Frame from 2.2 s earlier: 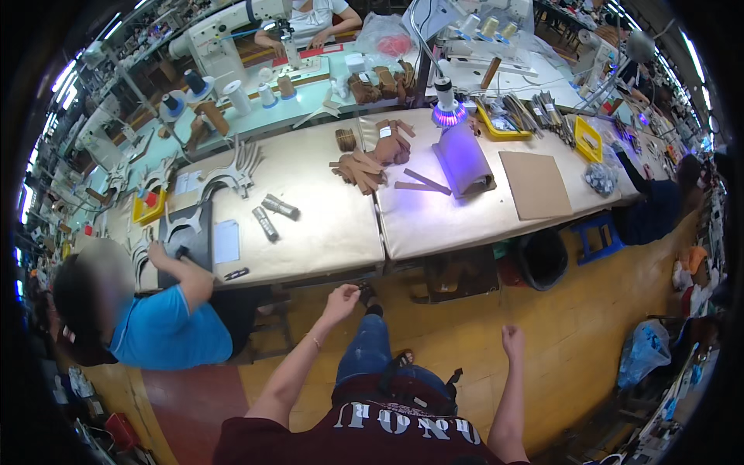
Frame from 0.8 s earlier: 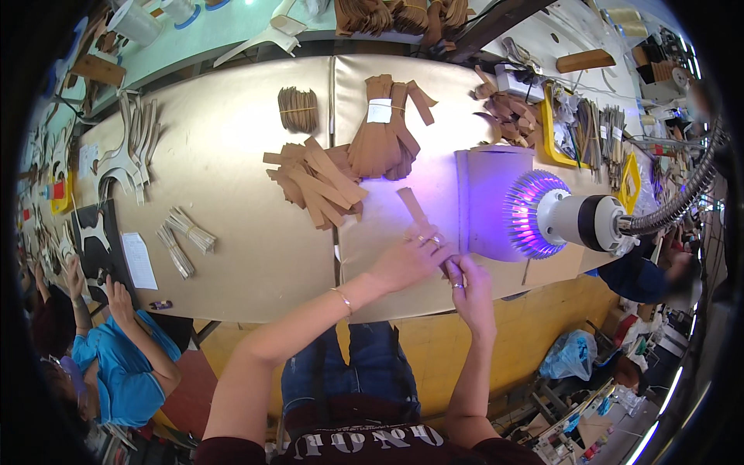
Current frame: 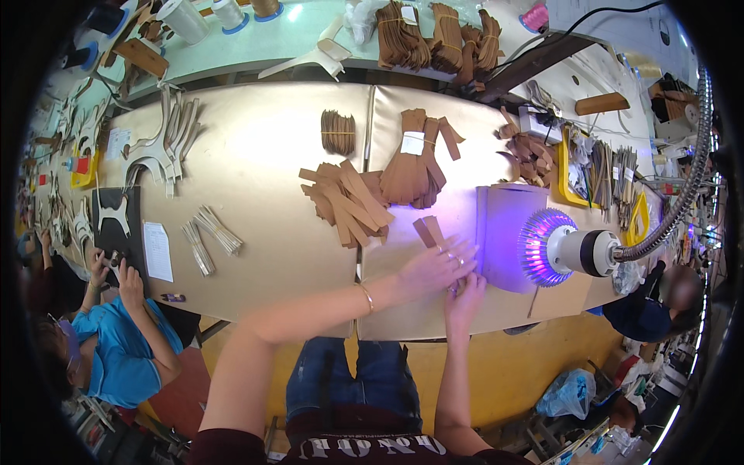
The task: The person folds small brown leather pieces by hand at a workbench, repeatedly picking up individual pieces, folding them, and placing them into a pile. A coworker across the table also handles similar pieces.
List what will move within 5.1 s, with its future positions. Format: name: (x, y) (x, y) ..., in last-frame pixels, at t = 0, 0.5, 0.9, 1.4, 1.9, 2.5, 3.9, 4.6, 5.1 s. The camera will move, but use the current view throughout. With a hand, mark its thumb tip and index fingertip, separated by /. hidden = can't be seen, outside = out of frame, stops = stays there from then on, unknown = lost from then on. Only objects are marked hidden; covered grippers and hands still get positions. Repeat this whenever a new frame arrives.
pair of brown leather strips: (432, 236) (371, 255) (325, 292) (358, 293) (310, 285) (362, 322) (346, 320) (317, 287) (324, 297)
large labelled bundle of brown strips: (412, 160) (412, 160) (436, 186) (407, 253) (414, 258) stops
folded brown leather strip: (450, 137) (450, 137) (450, 137) (450, 137) (447, 134) (397, 314) (367, 321) (360, 328) (376, 348)
left hand: (452, 271)/(472, 257) (385, 264)/(389, 261) (336, 273)/(353, 283) (374, 291)/(386, 301) (321, 269)/(344, 276) (385, 319)/(398, 292) (370, 332)/(383, 318) (384, 333)/(395, 310) (407, 354)/(425, 342)
right hand: (454, 276)/(461, 276) (437, 186)/(454, 180) (423, 194)/(458, 170) (390, 291)/(408, 257) (447, 155)/(459, 159) (393, 315)/(404, 291) (364, 316)/(370, 303) (371, 330)/(373, 319) (403, 360)/(423, 287)

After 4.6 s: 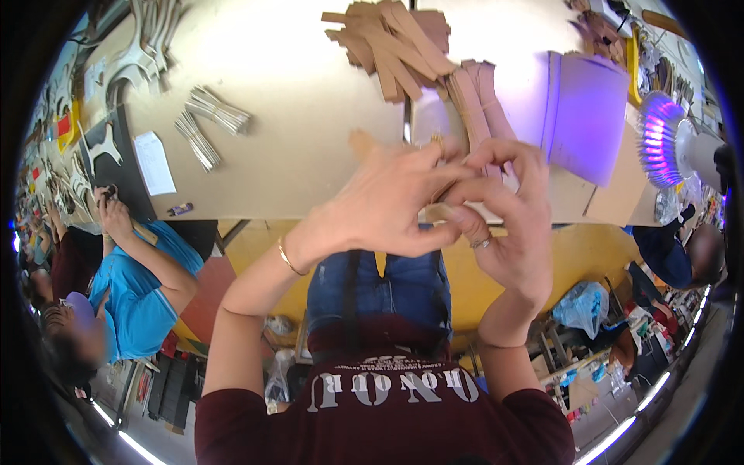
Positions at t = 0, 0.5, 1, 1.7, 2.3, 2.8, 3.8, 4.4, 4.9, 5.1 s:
pair of brown leather strips: (366, 148) (383, 163) (400, 180) (400, 169) (487, 168) (488, 123) (482, 120) (491, 118) (495, 118) (473, 105)
large labelled bundle of brown strips: (479, 107) (479, 107) (479, 107) (479, 107) (479, 107) (479, 107) (479, 107) (479, 107) (493, 125) (480, 123)
folded brown leather strip: (439, 210) (468, 244) (429, 206) (452, 253) hidden hidden hidden hidden hidden hidden
left hand: (456, 218)/(471, 184) (489, 249)/(518, 234) (423, 184)/(468, 199) (459, 221)/(494, 200) (493, 189)/(514, 152) (469, 111)/(466, 106) (474, 102)/(476, 99) (474, 84)/(473, 73) (465, 112)/(461, 89) (453, 119)/(445, 109)
right hand: (444, 212)/(448, 197) (503, 264)/(505, 155) (423, 233)/(442, 212) (426, 275)/(448, 261) (479, 203)/(468, 197) (497, 135)/(495, 145) (484, 128)/(488, 117) (493, 152)/(502, 152) (495, 143)/(522, 126) (470, 132)/(500, 105)

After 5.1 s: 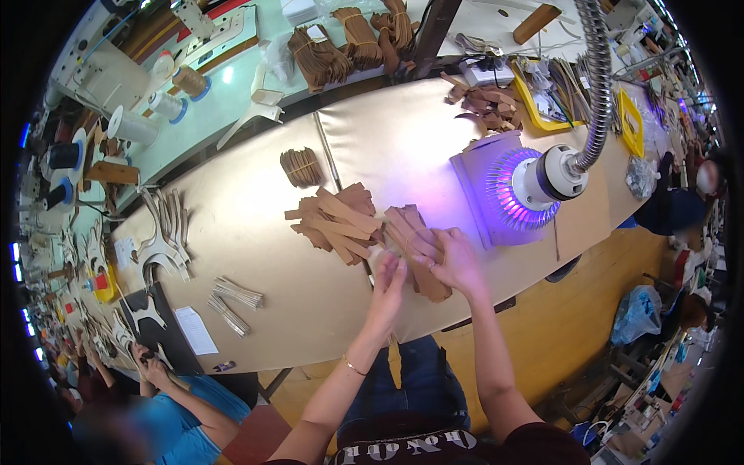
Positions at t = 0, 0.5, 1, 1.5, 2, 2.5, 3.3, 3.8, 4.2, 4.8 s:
large labelled bundle of brown strips: (416, 253) (411, 293) (413, 282) (396, 255) (346, 178) (317, 51) (318, 58) (316, 54) (310, 56) (310, 56)
small banded bundle of brown strips: (399, 26) (399, 26) (399, 26) (399, 26) (399, 26) (399, 26) (399, 26) (399, 26) (395, 18) (310, 6)
left hand: (400, 257)/(396, 249) (391, 257)/(421, 261) (410, 274)/(407, 268) (394, 259)/(391, 244) (321, 160)/(343, 159) (308, 25)/(315, 35) (322, 32)/(290, 39) (314, 22)/(289, 17) (412, 28)/(388, 22) (318, 27)/(306, 15)
right hand: (419, 259)/(435, 225) (426, 307)/(433, 285) (418, 286)/(424, 260) (396, 268)/(400, 238) (399, 195)/(407, 174) (418, 196)/(424, 191) (416, 197)/(424, 191) (410, 199)/(417, 191) stops

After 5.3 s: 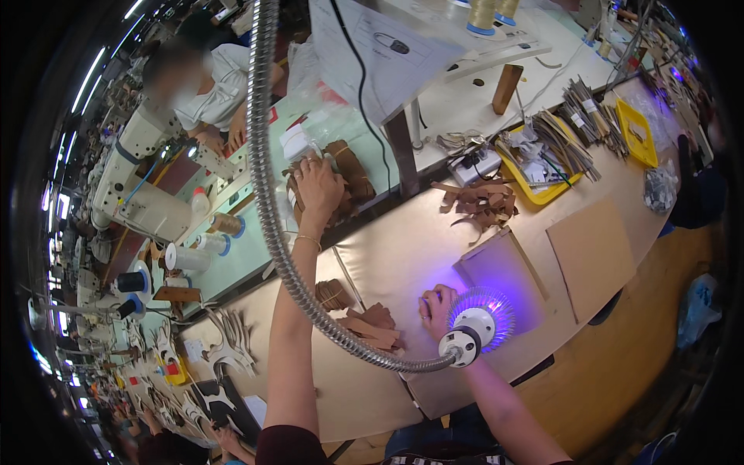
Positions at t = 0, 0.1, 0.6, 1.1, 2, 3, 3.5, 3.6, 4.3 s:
small banded bundle of brown strips: (306, 177) (313, 175) (322, 177) hidden hidden hidden hidden hidden hidden
heap of curled brown leather strips: (479, 203) (479, 203) (479, 203) (479, 203) (479, 203) (460, 205) (520, 232) (551, 241) (675, 214)
thin grey strip: hidden hidden hidden hidden hidden hidden (518, 211) (541, 218) (673, 224)
left hand: (334, 176)/(327, 164) (342, 183)/(338, 168) (402, 321)/(390, 300) (455, 425)/(456, 412) (536, 242)/(508, 221) (466, 201)/(441, 202) (510, 214)/(502, 215) (536, 216)/(531, 216) (667, 211)/(661, 204)
right hand: (420, 305)/(424, 298) (419, 306)/(424, 297) (412, 302)/(423, 285) (451, 363)/(455, 360) (619, 245)/(621, 237) (615, 235)/(618, 225) (615, 234)/(618, 225) (615, 233)/(617, 224) (680, 229)/(672, 234)

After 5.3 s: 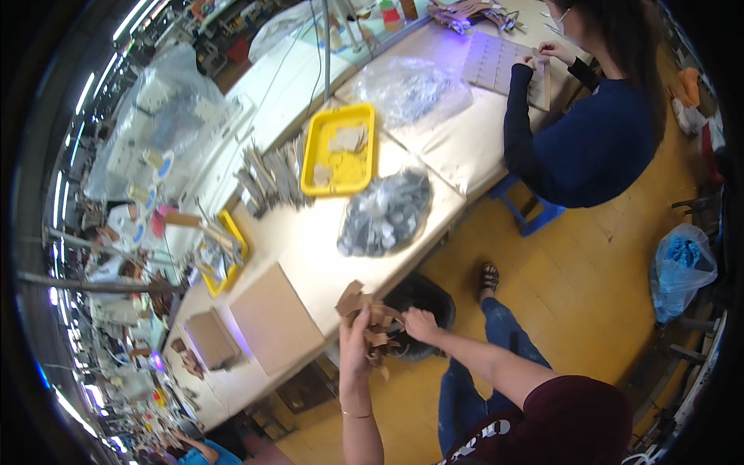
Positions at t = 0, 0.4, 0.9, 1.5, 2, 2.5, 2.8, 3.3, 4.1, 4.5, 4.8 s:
heap of curled brown leather strips: (370, 322) (453, 135) (441, 136) (437, 136) (423, 116) (414, 113) stops
brown leather strip: hidden hidden hidden (446, 138) (465, 111) (471, 98) (466, 103) (468, 101) (451, 49) stops
left hand: (363, 308)/(369, 301) (456, 154)/(440, 142) (444, 162)/(424, 128) (427, 153)/(425, 131) (444, 148)/(428, 124) (459, 85)/(464, 88) (452, 87)/(452, 92) (449, 83)/(450, 88) (482, 187)/(485, 188) (468, 206)/(467, 205) (479, 198)/(476, 194)
right hand: (398, 319)/(405, 320) (429, 312)/(435, 307) (468, 150)/(472, 144) (456, 149)/(455, 148) (474, 119)/(465, 127) (488, 110)/(482, 118) (485, 114)/(480, 115) (490, 113)/(486, 110) (469, 152)/(468, 149) (463, 146)/(465, 141) (436, 143)/(436, 130)

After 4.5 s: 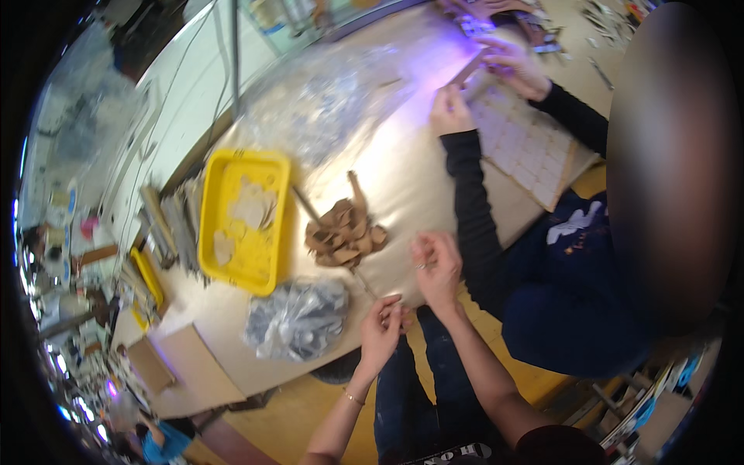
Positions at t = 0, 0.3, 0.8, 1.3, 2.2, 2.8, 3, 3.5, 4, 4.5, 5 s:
brown leather strip: hidden hidden (393, 231) (405, 226) (568, 115) stops
left hand: (399, 309)/(400, 299) (413, 318)/(412, 307) (375, 250)/(371, 229) (371, 257)/(375, 244) (404, 255)/(411, 244) (400, 308)/(398, 291) (407, 307)/(405, 291) (392, 297)/(390, 279) (406, 313)/(403, 297) (414, 317)/(411, 300) (414, 327)/(410, 310)
right hand: (414, 243)/(419, 233) (373, 244)/(378, 222) (397, 222)/(393, 223) (435, 209)/(430, 213) (465, 180)/(453, 178) (370, 193)/(378, 181) (368, 200)/(376, 183) (374, 206)/(376, 188) (375, 206)/(378, 185) (376, 204)/(378, 186) (374, 204)/(375, 196)

